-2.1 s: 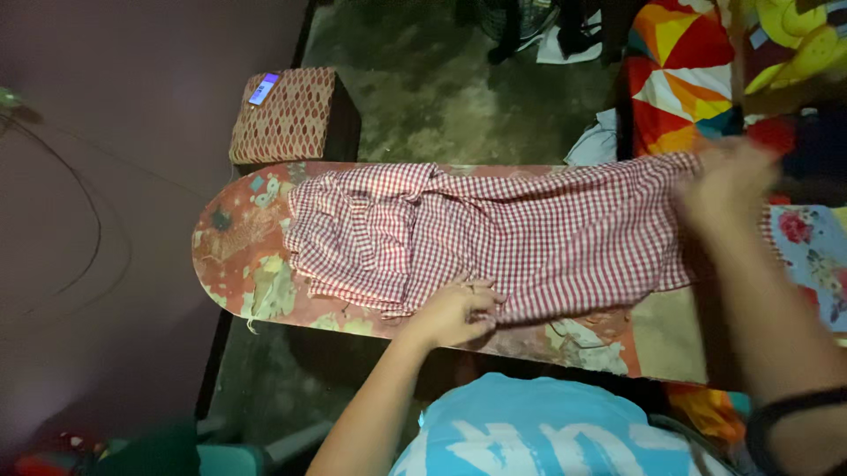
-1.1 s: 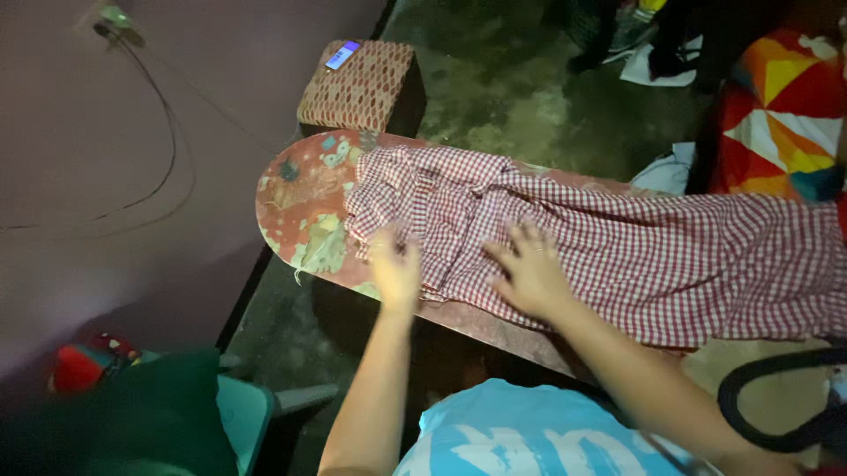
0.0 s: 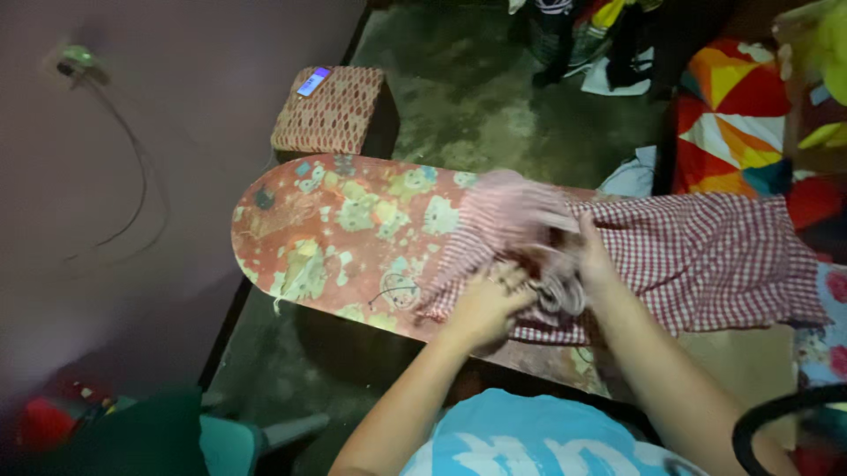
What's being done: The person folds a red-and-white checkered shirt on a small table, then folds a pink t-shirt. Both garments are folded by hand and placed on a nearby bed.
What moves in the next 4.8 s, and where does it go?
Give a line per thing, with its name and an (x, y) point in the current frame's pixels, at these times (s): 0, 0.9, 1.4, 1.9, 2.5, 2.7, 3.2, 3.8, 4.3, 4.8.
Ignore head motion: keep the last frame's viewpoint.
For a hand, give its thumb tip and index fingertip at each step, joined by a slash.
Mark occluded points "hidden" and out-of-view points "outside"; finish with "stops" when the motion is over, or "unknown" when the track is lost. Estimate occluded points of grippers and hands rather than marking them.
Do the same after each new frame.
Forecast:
red-and-white checkered shirt: (609, 262) (619, 261) (604, 264) (524, 255) (507, 261) (499, 264) (478, 254) (441, 256) (431, 259) (429, 250)
left hand: (507, 312)/(524, 296) (482, 253)/(486, 230) (446, 258)/(453, 224) (433, 266)/(412, 232) (496, 278)/(489, 240) (503, 270)/(493, 236) (487, 256)/(473, 250) (459, 254)/(461, 254) (497, 272)/(485, 269) (479, 272)/(449, 258)
right hand: (583, 215)/(549, 208) (604, 252)/(629, 217) (537, 286)/(539, 245) (587, 247)/(609, 215) (630, 238)/(638, 229) (615, 291)/(605, 272) (590, 203)/(587, 184) (495, 278)/(492, 262) (462, 274)/(450, 265) (452, 283)/(437, 268)

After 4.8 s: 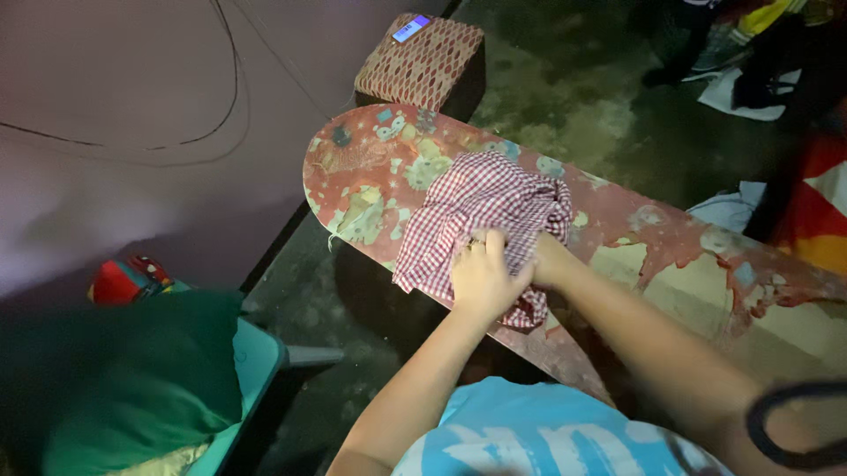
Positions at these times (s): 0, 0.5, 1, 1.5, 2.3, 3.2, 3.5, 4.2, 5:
red-and-white checkered shirt: (483, 225) (487, 226) (493, 217) (493, 215) (503, 224) (608, 306) (592, 301) (567, 302) (711, 325)
left hand: (531, 261)/(504, 239) (542, 271)/(531, 253) (518, 298)/(509, 252) (504, 290)/(508, 275) (515, 310)/(511, 284) (536, 211)/(545, 190) (563, 236)/(570, 201) (571, 250)/(552, 213) (770, 234)/(800, 225)
right hand: (498, 264)/(486, 245) (513, 275)/(498, 262) (490, 254)/(484, 250) (565, 246)/(551, 227) (575, 284)/(566, 244) (708, 220)/(691, 218) (654, 258)/(674, 228) (630, 286)/(680, 269) outside/(842, 320)

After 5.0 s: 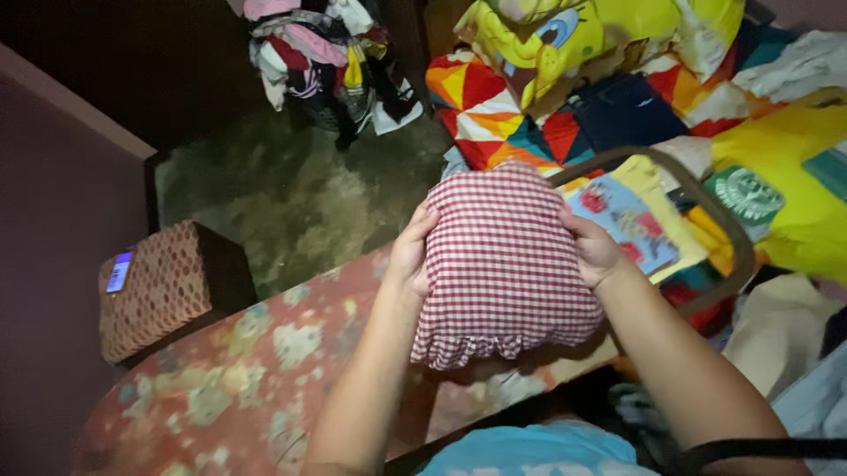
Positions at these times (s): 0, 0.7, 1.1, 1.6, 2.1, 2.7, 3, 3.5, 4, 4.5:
red-and-white checkered shirt: (503, 267) (671, 14) (628, 80) (552, 153) stops
left hand: (438, 214)/(448, 192) (477, 117)/(486, 107) (472, 109)/(487, 95) (479, 110)/(491, 96) (503, 171)/(520, 156) (602, 265)/(634, 257) (752, 295)/(786, 296) outside outside (792, 440)/(778, 383)
right hand: (561, 217)/(532, 210) outside (642, 36)/(633, 23) (655, 55)/(648, 56) (775, 113)/(718, 115) outside outside outside outside outside

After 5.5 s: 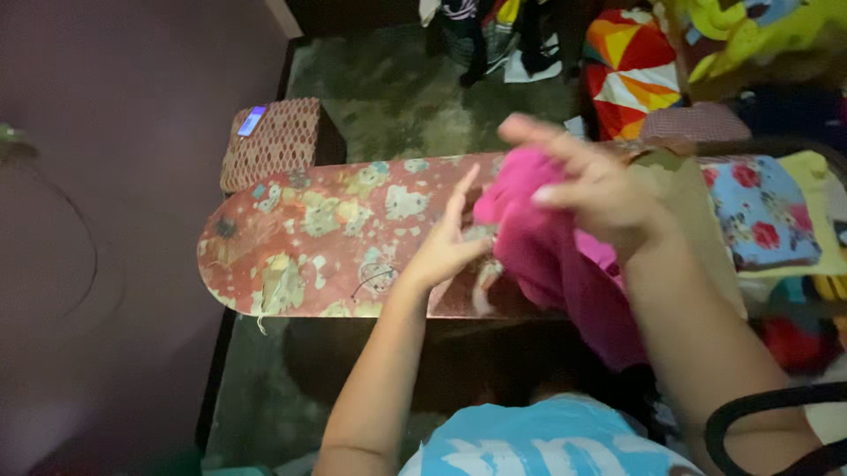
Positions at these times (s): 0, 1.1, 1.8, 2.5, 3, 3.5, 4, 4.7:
pink t-shirt: (556, 251) (631, 127) (575, 161) (625, 196) (565, 185) (511, 85) (458, 107) (479, 213)
left hand: (492, 247)/(472, 176) (489, 149)/(498, 144) (490, 200)/(495, 199) (526, 180)/(526, 157) (427, 109)/(423, 109) (290, 51)/(285, 44) (294, 46)/(296, 36) (358, 269)/(356, 264)
right hand: (551, 197)/(524, 128) outside (641, 39)/(606, 41) (804, 186)/(804, 207) (789, 181)/(790, 194) outside/(720, 9) outside (621, 257)/(619, 253)

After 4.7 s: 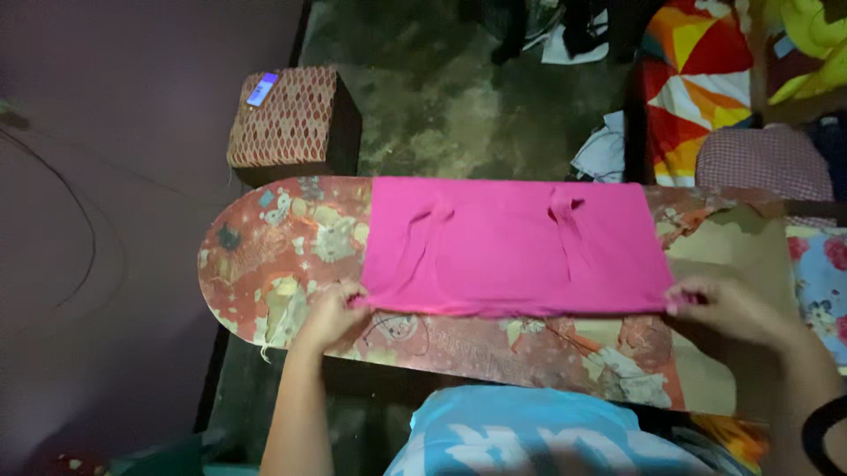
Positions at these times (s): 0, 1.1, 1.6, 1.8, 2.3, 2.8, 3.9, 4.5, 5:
pink t-shirt: (510, 249) (517, 234) (514, 235) (509, 235) (513, 253) (514, 247) (529, 242) (541, 259) (526, 255)
left hand: (371, 308)/(369, 300) (424, 183)/(407, 161) (382, 271)/(379, 272) (357, 259)/(365, 261) (376, 297)/(372, 269) (463, 255)/(451, 216) (424, 217)/(420, 186) (417, 186)/(417, 169) (403, 158)/(389, 143)
right hand: (669, 311)/(666, 303) (614, 164)/(619, 148) (629, 302)/(635, 290) (647, 271)/(647, 269) (655, 291)/(664, 263) (558, 241)/(575, 200) (424, 307)/(410, 287) (404, 320)/(392, 308) (411, 327)/(403, 313)

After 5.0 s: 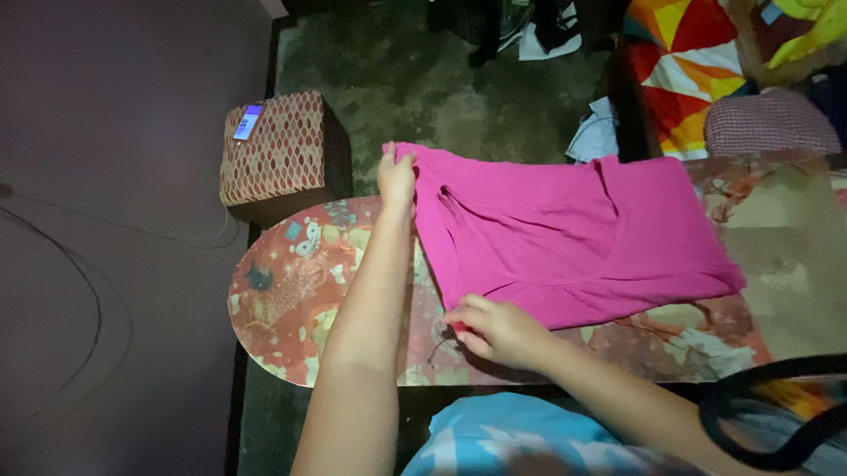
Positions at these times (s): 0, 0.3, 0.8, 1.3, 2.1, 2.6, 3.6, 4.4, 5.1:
pink t-shirt: (569, 241) (587, 235) (593, 228) (589, 226) (582, 217) (558, 211) (583, 234) (583, 234) (572, 220)
left hand: (414, 153)/(395, 139) (480, 107)/(446, 92) (543, 192)/(528, 150) (533, 320)/(535, 312) (560, 267)/(561, 232) (559, 264)/(557, 228) (594, 306)/(543, 246) (652, 342)/(640, 284) (734, 290)/(714, 275)
right hand: (462, 334)/(449, 320) (531, 317)/(516, 291) (589, 307)/(587, 279) (565, 262)/(558, 235) (499, 136)/(494, 128) (474, 126)/(477, 128) (595, 294)/(603, 276) (661, 214)/(670, 187) (633, 131)/(620, 122)

